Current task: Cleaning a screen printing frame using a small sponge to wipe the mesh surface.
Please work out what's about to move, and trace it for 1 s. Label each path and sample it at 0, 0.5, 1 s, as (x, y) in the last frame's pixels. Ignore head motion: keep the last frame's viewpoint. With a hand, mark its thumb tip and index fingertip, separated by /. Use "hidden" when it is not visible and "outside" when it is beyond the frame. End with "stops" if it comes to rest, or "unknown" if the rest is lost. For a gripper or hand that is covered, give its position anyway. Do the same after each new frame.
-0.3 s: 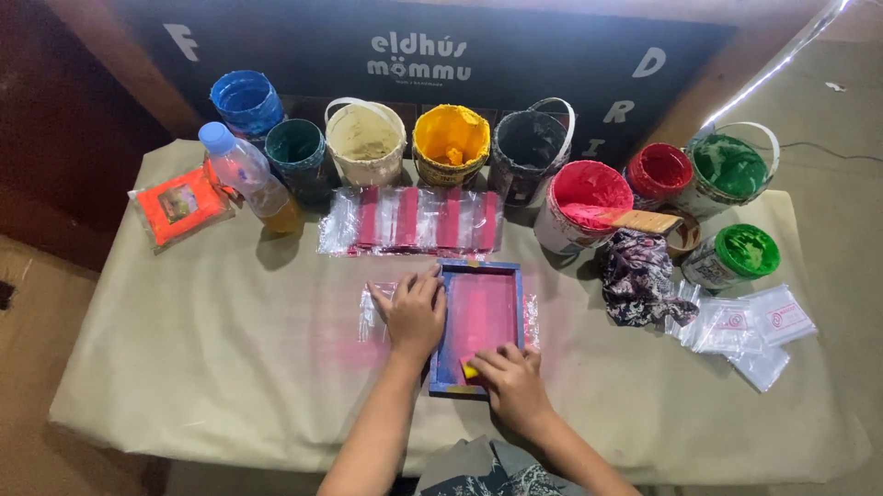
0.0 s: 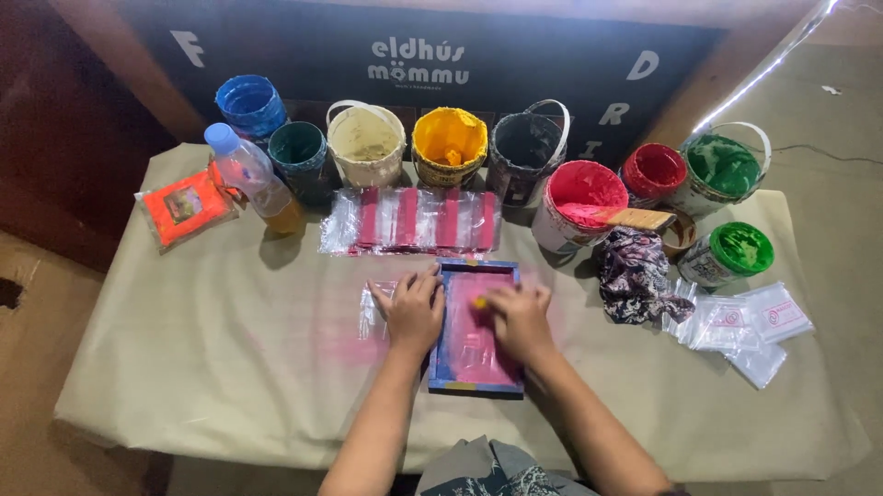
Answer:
small yellow sponge: (481, 303) (479, 365) (493, 273)
right hand: (493, 311)/(480, 301) (495, 374)/(477, 356) (508, 284)/(493, 273)

